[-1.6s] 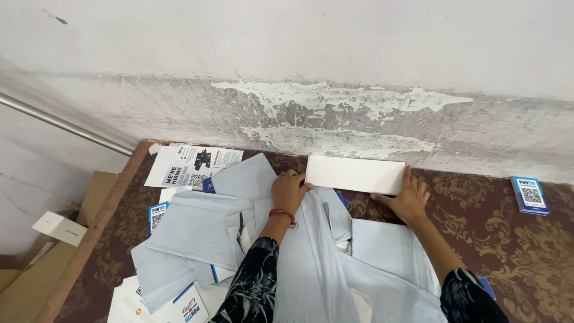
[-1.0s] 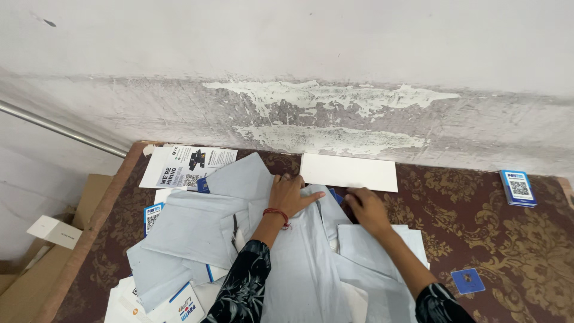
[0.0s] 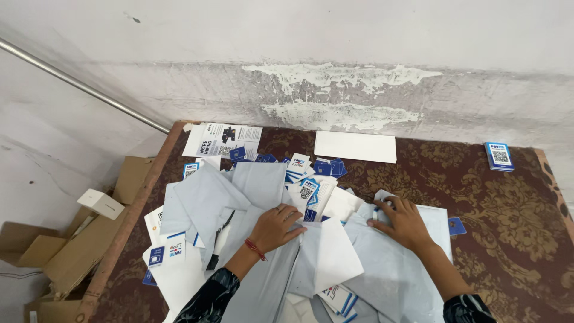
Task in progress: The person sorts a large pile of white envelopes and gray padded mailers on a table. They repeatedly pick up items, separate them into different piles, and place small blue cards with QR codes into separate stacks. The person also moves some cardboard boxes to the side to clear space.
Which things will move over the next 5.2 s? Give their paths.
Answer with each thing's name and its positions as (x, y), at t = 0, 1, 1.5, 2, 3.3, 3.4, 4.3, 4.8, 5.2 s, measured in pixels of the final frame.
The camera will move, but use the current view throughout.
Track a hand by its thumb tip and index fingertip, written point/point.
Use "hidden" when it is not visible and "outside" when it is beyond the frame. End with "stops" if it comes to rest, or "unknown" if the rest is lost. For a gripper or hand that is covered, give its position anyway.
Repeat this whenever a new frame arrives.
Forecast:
bundle of gray mailers: (395, 265) outside outside outside (326, 297) (328, 297) (322, 284) (333, 300) (323, 297)
gray mailer: hidden hidden outside hidden (469, 275) (425, 285) (328, 276) (338, 299) (328, 296)
left hand: (304, 230)/(299, 217) outside outside (381, 317)/(385, 312) (309, 300)/(321, 293) (309, 300)/(322, 292) (298, 287)/(305, 278) (304, 287)/(315, 291) (297, 279)/(314, 278)
right hand: (370, 223)/(378, 202) (514, 287)/(499, 280) outside outside (475, 290)/(491, 300) (444, 296)/(474, 290) outside (359, 320)/(370, 295) (339, 306)/(342, 287)

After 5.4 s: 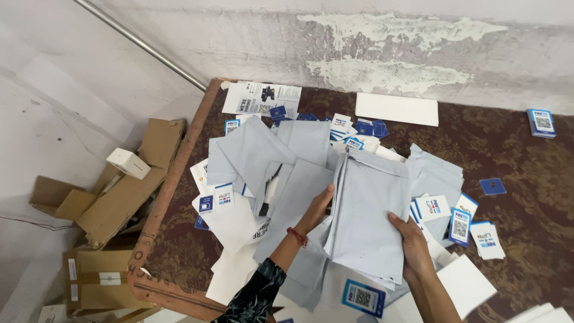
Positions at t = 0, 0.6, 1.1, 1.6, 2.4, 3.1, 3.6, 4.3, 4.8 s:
bundle of gray mailers: (368, 215) (335, 110) (321, 102) stops
gray mailer: (371, 215) (334, 110) (321, 102) stops
stack of blue QR cards: hidden hidden hidden hidden (373, 177) (392, 195) (393, 199) (393, 259) (394, 216)
left hand: (333, 184)/(346, 193) (325, 123)/(324, 115) (325, 140)/(311, 119) (324, 136)/(311, 121) (320, 132)/(310, 121) (321, 170)/(324, 164) (342, 252)/(350, 251) (381, 233)/(408, 244) (388, 190)/(410, 207)
right hand: (392, 214)/(387, 209) (350, 109)/(345, 109) (307, 103)/(308, 114) (330, 135)/(333, 125) (379, 145)/(383, 138) (402, 208)/(395, 169) (400, 205)/(405, 186) (403, 262)/(401, 241) (398, 245)/(408, 198)

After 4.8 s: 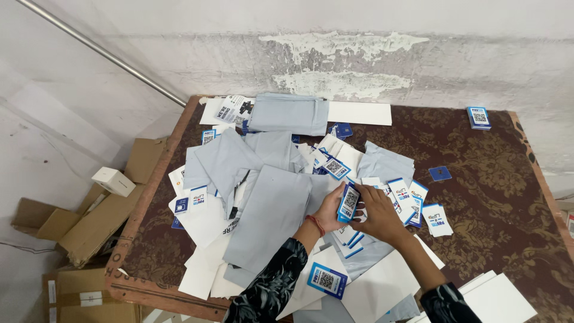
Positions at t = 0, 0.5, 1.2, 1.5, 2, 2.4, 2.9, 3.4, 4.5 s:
stack of blue QR cards: (348, 204) (338, 195) (338, 195) (338, 196) (340, 196) stops
left hand: (341, 181)/(362, 195) (324, 170)/(350, 188) (323, 173)/(353, 189) (322, 174)/(353, 188) (324, 172)/(351, 188) (323, 172)/(350, 180) (325, 175)/(347, 182) (325, 174)/(353, 193) (331, 173)/(355, 185)
right hand: (350, 227)/(355, 185) (383, 211)/(406, 187) (362, 196)/(383, 185) (360, 187)/(382, 178) (337, 217)/(349, 177) (347, 223)/(345, 181) (338, 217)/(342, 176) (366, 205)/(392, 181) (351, 220)/(345, 175)

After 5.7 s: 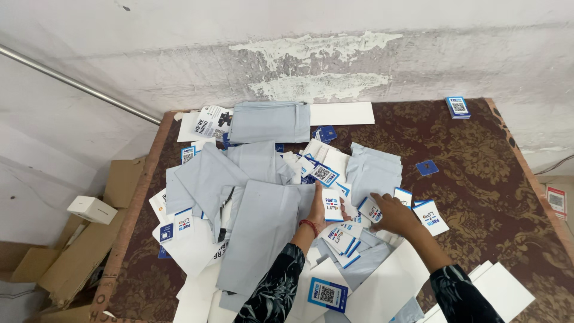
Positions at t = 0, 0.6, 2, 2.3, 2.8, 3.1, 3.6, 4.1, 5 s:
blue QR card: (405, 221) (405, 221) (390, 208) (426, 206) (422, 216) (368, 197) (334, 199) (333, 206) (335, 204)
left hand: (314, 180)/(342, 200) (315, 182)/(342, 188) (320, 182)/(342, 202) (317, 183)/(341, 202) (317, 182)/(343, 201) (318, 181)/(346, 201) (318, 183)/(344, 192) (320, 182)/(345, 190) (330, 185)/(346, 190)
right hand: (372, 234)/(372, 195) (336, 214)/(350, 197) (383, 216)/(403, 211) (420, 219)/(444, 200) (410, 222)/(442, 210) (366, 207)/(382, 197) (330, 211)/(349, 193) (332, 231)/(329, 187) (331, 228)/(336, 185)

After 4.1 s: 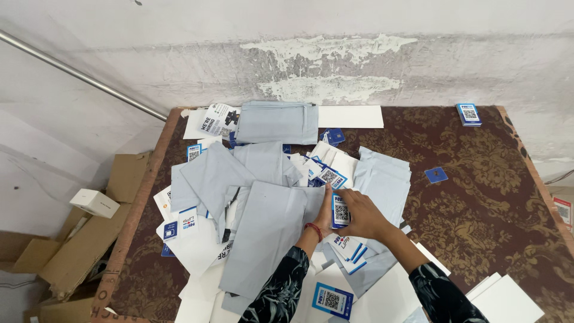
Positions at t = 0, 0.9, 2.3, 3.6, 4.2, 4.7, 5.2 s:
stack of blue QR cards: (340, 209) (342, 207) (457, 169) (469, 103) stops
blue QR card: (340, 209) (342, 207) (462, 167) hidden hidden hidden hidden
left hand: (326, 183)/(351, 192) (337, 187)/(352, 192) (427, 150)/(457, 162) (472, 189)/(448, 181) stops
right hand: (337, 234)/(336, 190) (337, 230)/(343, 187) (452, 191)/(462, 167) (451, 103)/(480, 105) (451, 108)/(476, 107) (469, 130)/(497, 101) (480, 121)/(491, 99)

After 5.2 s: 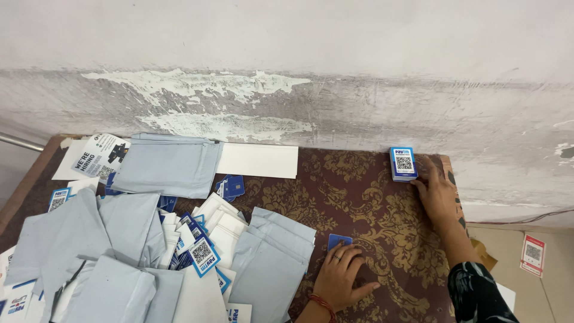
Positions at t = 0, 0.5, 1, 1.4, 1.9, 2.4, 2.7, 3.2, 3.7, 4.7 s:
stack of blue QR cards: (403, 162) (403, 163) (404, 161) (403, 160) (402, 174) stops
bundle of gray mailers: (272, 260) (272, 260) (272, 260) (272, 260) (272, 260) (276, 258) (283, 261) (310, 247) (377, 302) (357, 319)
right hand: (414, 182)/(427, 158) (390, 177)/(440, 157) (389, 168)/(437, 143) (389, 168)/(436, 142) (331, 222)/(358, 197) (285, 278)/(309, 267) (283, 278)/(296, 275) (318, 294)/(341, 287) outside/(430, 320) outside

